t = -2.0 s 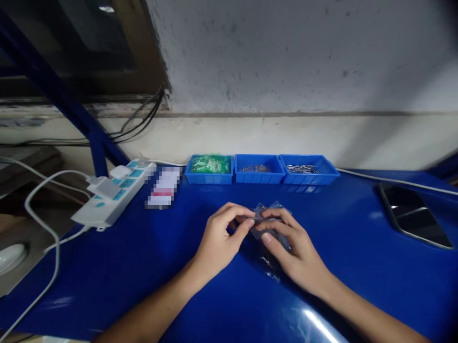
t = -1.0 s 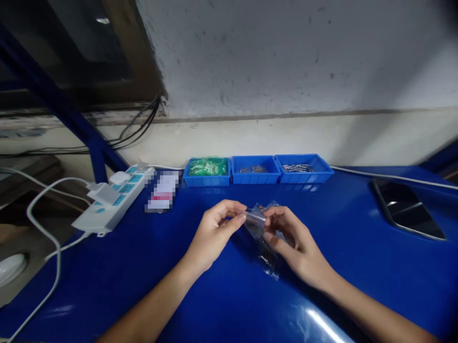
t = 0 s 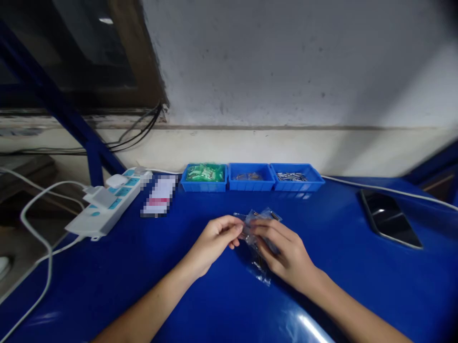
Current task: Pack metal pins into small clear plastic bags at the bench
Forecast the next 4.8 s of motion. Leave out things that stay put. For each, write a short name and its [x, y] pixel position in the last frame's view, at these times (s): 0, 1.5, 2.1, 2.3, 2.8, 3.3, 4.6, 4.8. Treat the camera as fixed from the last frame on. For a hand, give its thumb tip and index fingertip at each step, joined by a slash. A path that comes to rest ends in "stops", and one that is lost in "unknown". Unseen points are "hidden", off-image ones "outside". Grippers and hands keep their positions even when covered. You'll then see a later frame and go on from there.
small clear plastic bag: [247, 229] [240, 224] [239, 224] [239, 225] [226, 209] [224, 213] hidden hidden
left hand: [243, 223]/[245, 227] [235, 225]/[238, 220] [231, 225]/[235, 220] [231, 221]/[234, 216] [227, 213]/[225, 205] [222, 210]/[221, 201] [219, 194]/[221, 181] [208, 191]/[212, 183]
right hand: [261, 241]/[249, 234] [253, 237]/[244, 231] [249, 236]/[241, 222] [249, 237]/[243, 221] [235, 207]/[233, 200] [226, 217]/[227, 205] [266, 181]/[272, 173] [257, 181]/[263, 174]

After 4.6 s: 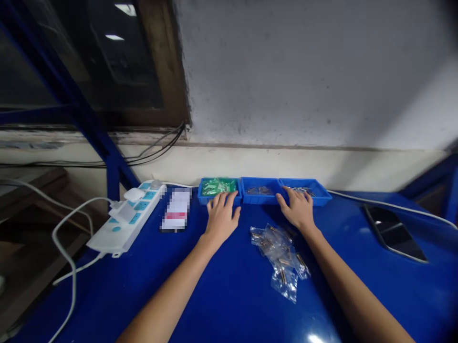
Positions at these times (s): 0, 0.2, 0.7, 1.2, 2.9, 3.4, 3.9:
blue bin of green parts: [219, 190] [213, 191] [200, 192] stops
blue bin of copper-colored pins: [261, 190] [255, 191] [243, 193] stops
blue bin of silver pins: [306, 191] [300, 192] [288, 192] stops
left hand: [239, 209]/[241, 196] [227, 205]/[230, 197] [213, 205]/[217, 201] [215, 207]/[216, 199] unknown
right hand: [281, 196]/[284, 187] [272, 195]/[277, 188] [262, 196]/[266, 188] [268, 195]/[271, 187] [254, 238]/[249, 234] [255, 233]/[252, 225] [282, 199]/[277, 193]

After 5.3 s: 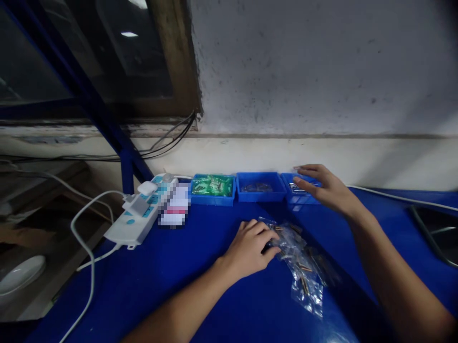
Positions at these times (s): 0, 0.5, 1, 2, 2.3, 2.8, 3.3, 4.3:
left hand: [280, 250]/[278, 242] [274, 242]/[274, 247] [257, 226]/[261, 229] [259, 226]/[262, 225] [258, 235]/[269, 231] [256, 224]/[259, 232] [259, 239]/[266, 239] [254, 222]/[256, 210]

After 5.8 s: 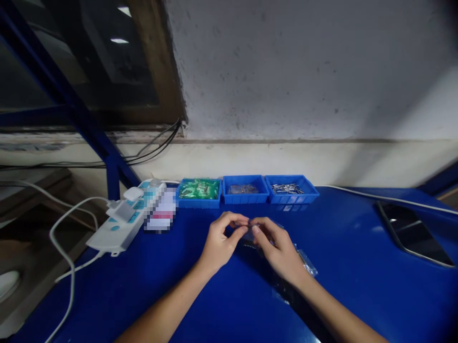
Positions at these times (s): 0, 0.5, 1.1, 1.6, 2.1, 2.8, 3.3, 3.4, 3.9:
small clear plastic bag: [249, 232] [252, 230] [250, 232] [244, 233] [251, 231] [244, 224] [247, 229] [248, 229] [242, 231]
left hand: [244, 226]/[246, 223] [254, 237]/[257, 238] [244, 228]/[249, 228] [237, 219]/[244, 219] [242, 232]/[246, 224] [237, 221]/[240, 230] [240, 242]/[248, 241] [240, 243]/[248, 241] [232, 227]/[237, 242]
right hand: [254, 228]/[252, 232] [260, 226]/[255, 221] [255, 227]/[251, 234] [255, 237]/[247, 236] [253, 232]/[251, 246] [253, 232]/[243, 222] [253, 225]/[250, 229] [252, 227]/[252, 226] [249, 248]/[235, 250]

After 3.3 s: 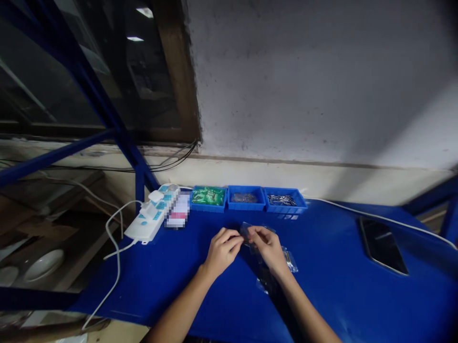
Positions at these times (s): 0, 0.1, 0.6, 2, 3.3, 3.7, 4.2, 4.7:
pile of clear bags of pins: [279, 263] [279, 263] [279, 263] [262, 253] [240, 251] stops
left hand: [239, 242]/[245, 241] [240, 243]/[246, 241] [234, 230]/[238, 241] [245, 232]/[248, 229] [236, 222]/[238, 225] [236, 227]/[241, 223] [223, 206]/[225, 204] [229, 222]/[236, 229]
right hand: [250, 230]/[248, 233] [249, 231]/[249, 230] [246, 246]/[236, 247] [262, 276]/[268, 237] [249, 235]/[243, 228] [251, 225]/[248, 235] [253, 224]/[250, 230] [249, 230]/[246, 229]

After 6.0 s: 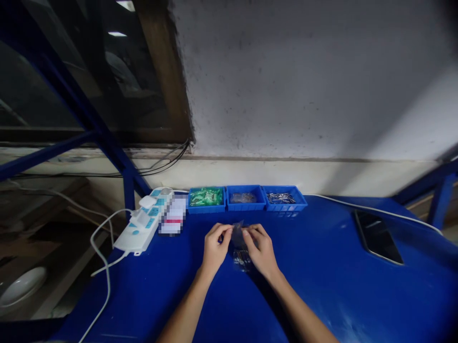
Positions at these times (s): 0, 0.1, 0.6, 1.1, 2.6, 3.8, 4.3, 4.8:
small clear plastic bag: [238, 234] [243, 235] [234, 238] [241, 237] [282, 203] [236, 225] [235, 225] [237, 222]
right hand: [247, 233]/[240, 234] [248, 230]/[242, 237] [244, 240]/[233, 235] [245, 232]/[241, 246] [279, 211]/[287, 202] [241, 227]/[239, 221] [235, 235]/[229, 231] [240, 228]/[239, 231]

